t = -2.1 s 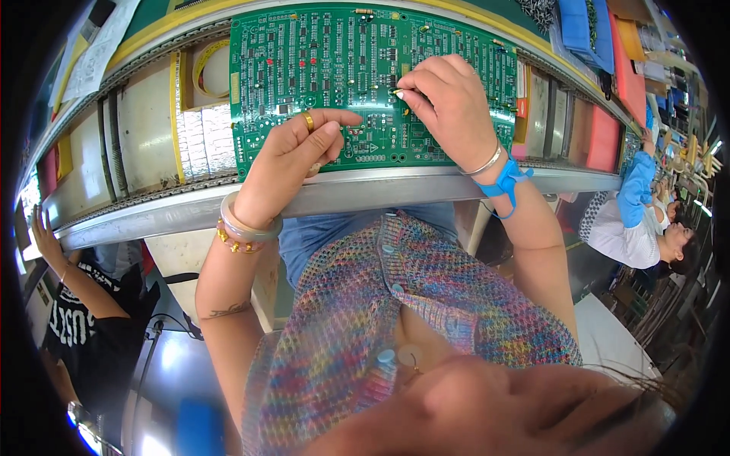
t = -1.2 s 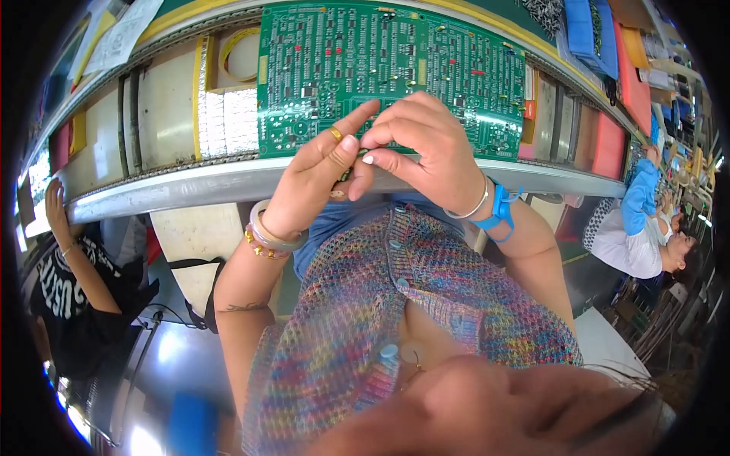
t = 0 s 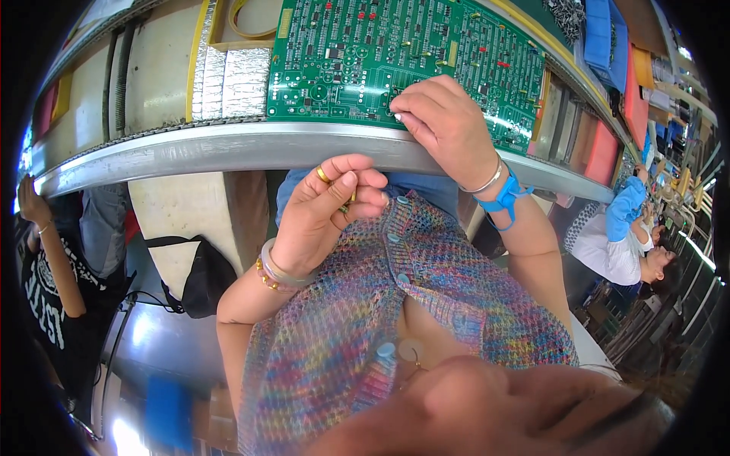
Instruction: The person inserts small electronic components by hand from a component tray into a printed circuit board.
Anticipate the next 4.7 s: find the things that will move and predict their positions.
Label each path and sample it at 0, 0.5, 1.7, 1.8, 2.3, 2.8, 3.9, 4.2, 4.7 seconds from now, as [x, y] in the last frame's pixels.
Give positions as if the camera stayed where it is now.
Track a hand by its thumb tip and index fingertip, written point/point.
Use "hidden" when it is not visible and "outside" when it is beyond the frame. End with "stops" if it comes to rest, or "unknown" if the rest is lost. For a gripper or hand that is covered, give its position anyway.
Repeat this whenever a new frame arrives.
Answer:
bunch of small dark green capacitors: [348, 201] [351, 179] hidden hidden hidden hidden hidden hidden hidden
left hand: [343, 177]/[366, 157] [341, 147]/[358, 108] [323, 129]/[316, 93] [324, 128]/[316, 92] [321, 122]/[312, 92] [445, 178]/[476, 153] outside outside outside
right hand: [406, 123]/[399, 108] [376, 186]/[369, 161] outside outside outside [450, 140]/[400, 135] outside outside outside

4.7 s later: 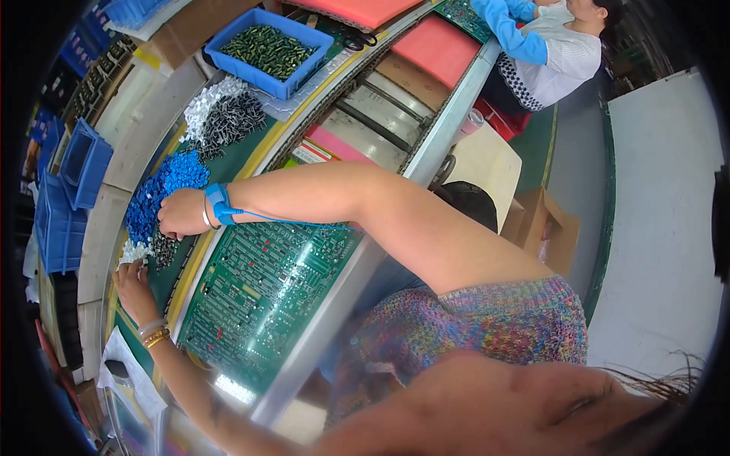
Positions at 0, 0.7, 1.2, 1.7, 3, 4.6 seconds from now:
small white connector: hidden hidden [260, 313] [275, 317] [260, 307] hidden
left hand: [140, 271]/[136, 263] [150, 287]/[146, 278] [261, 320]/[254, 309] [277, 326]/[269, 312] [240, 287]/[233, 280] [168, 342]/[162, 336]
right hand: [180, 242]/[178, 237] [190, 235]/[186, 232] [249, 236]/[246, 229] [240, 255]/[237, 251] [180, 228]/[182, 223] [201, 326]/[199, 325]

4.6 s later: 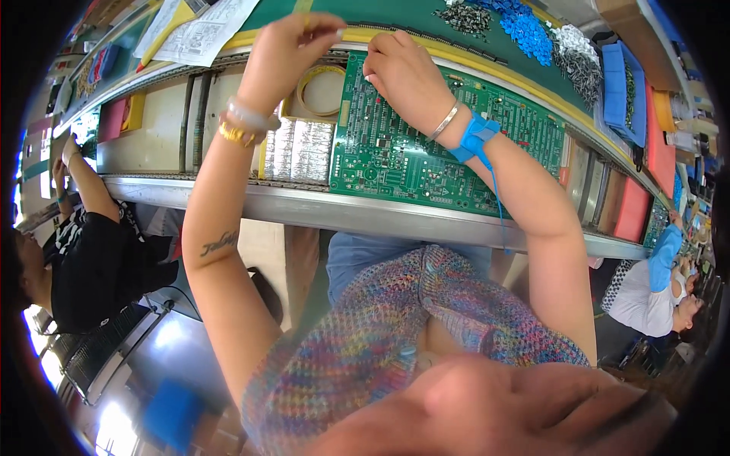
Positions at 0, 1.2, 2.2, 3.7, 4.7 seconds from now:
small light blue component: hidden hidden [541, 71] [499, 102] [517, 111]
left hand: [338, 35]/[340, 26] [343, 93]/[343, 81] outside [362, 75]/[368, 62] [360, 74]/[363, 63]
right hand: [374, 77]/[374, 75] [503, 34]/[503, 29] [535, 71]/[532, 61] [500, 107]/[503, 106] [498, 152]/[501, 135]

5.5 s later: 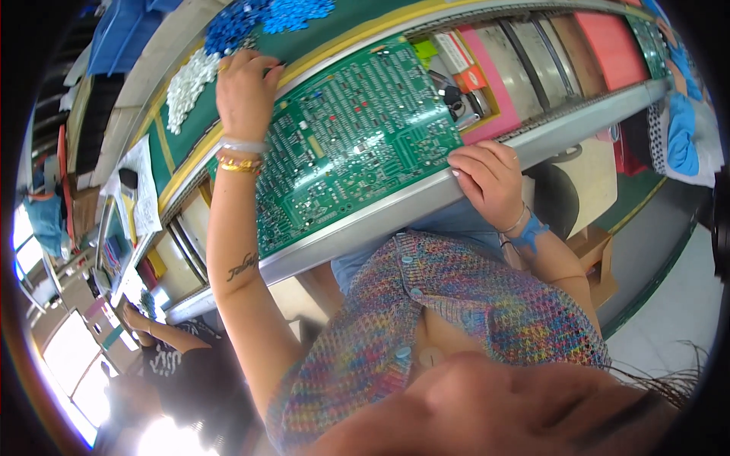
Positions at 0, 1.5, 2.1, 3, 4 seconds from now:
small black transistor: [282, 66] [409, 106] hidden hidden hidden
small black transistor: hidden hidden [340, 78] [311, 147] [324, 149]
left hand: [280, 69]/[277, 64] [384, 113]/[407, 101] [320, 90]/[332, 77] [290, 158]/[304, 144] [303, 164]/[319, 149]
right hand: [457, 174]/[452, 161] [457, 182]/[451, 168] [452, 191]/[445, 179] [383, 240]/[362, 201] unknown

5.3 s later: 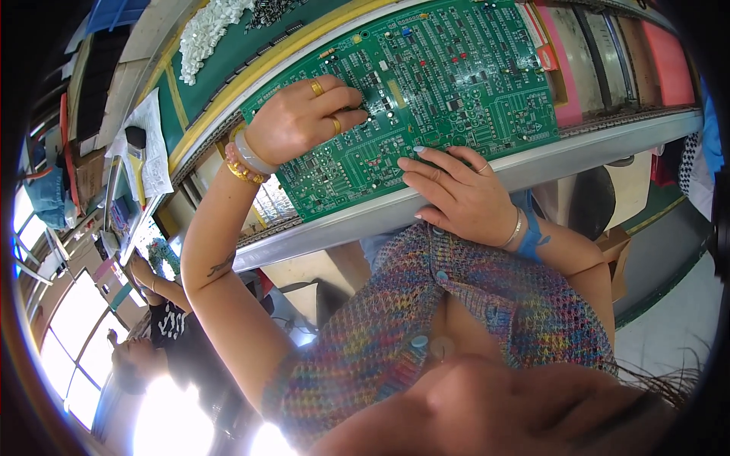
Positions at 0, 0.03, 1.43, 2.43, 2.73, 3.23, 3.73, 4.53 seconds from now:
small black component: hidden hidden hidden [341, 17] [358, 143] [358, 159] [357, 150] [370, 148]
small black component: hidden hidden hidden [423, 13] [523, 91] [511, 98] [504, 115] hidden
left hand: [336, 127]/[358, 114] [337, 127]/[359, 115] [344, 113]/[359, 108] [336, 28]/[335, 18] [350, 147]/[351, 138] [351, 166]/[350, 156] [354, 157]/[351, 149] [365, 149]/[360, 142]

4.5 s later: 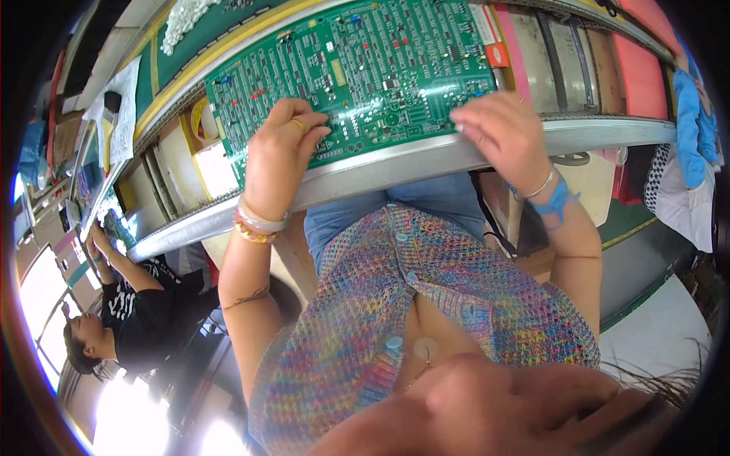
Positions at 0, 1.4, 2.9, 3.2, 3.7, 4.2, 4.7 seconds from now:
left hand: [324, 123]/[320, 116] outside [329, 153]/[331, 144] [324, 147]/[327, 138] [327, 137]/[334, 124] outside outside
right hand: [464, 122]/[460, 111] [454, 3]/outside [438, 173]/[433, 164] unknown

